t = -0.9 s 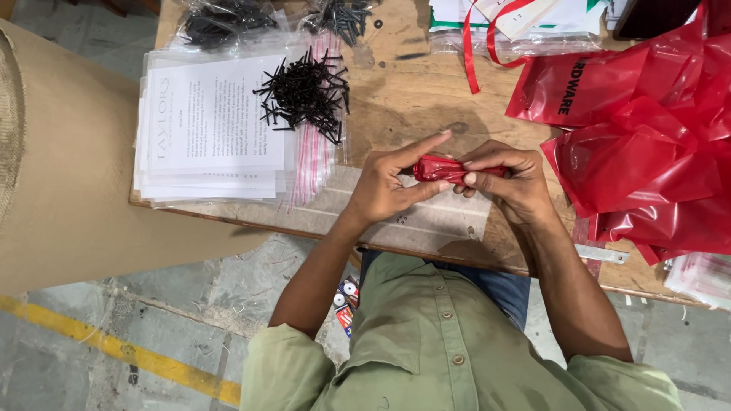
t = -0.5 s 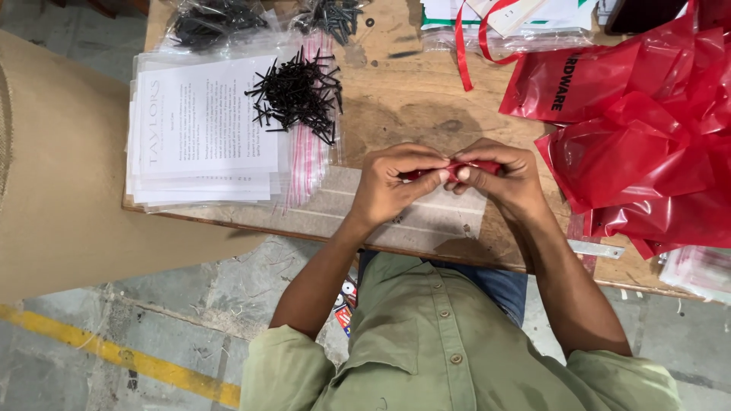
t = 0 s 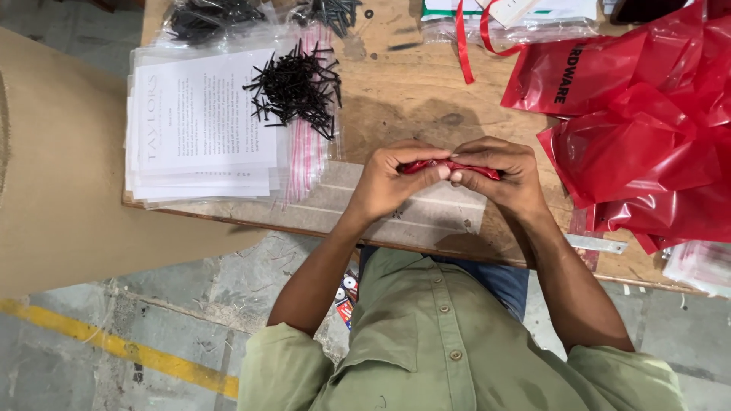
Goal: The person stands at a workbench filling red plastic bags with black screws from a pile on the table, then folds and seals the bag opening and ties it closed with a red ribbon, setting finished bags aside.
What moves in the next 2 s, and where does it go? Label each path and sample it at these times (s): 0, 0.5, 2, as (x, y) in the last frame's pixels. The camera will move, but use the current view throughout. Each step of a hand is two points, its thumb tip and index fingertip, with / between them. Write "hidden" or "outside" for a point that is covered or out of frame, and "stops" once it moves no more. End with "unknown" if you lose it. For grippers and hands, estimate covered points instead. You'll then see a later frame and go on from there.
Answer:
rolled red plastic bag: (450, 168) (448, 167) (351, 295)
left hand: (443, 174)/(447, 155) (439, 167)/(440, 156) (332, 296)/(336, 289)
right hand: (456, 179)/(454, 159) (455, 174)/(453, 156) (355, 255)/(350, 240)

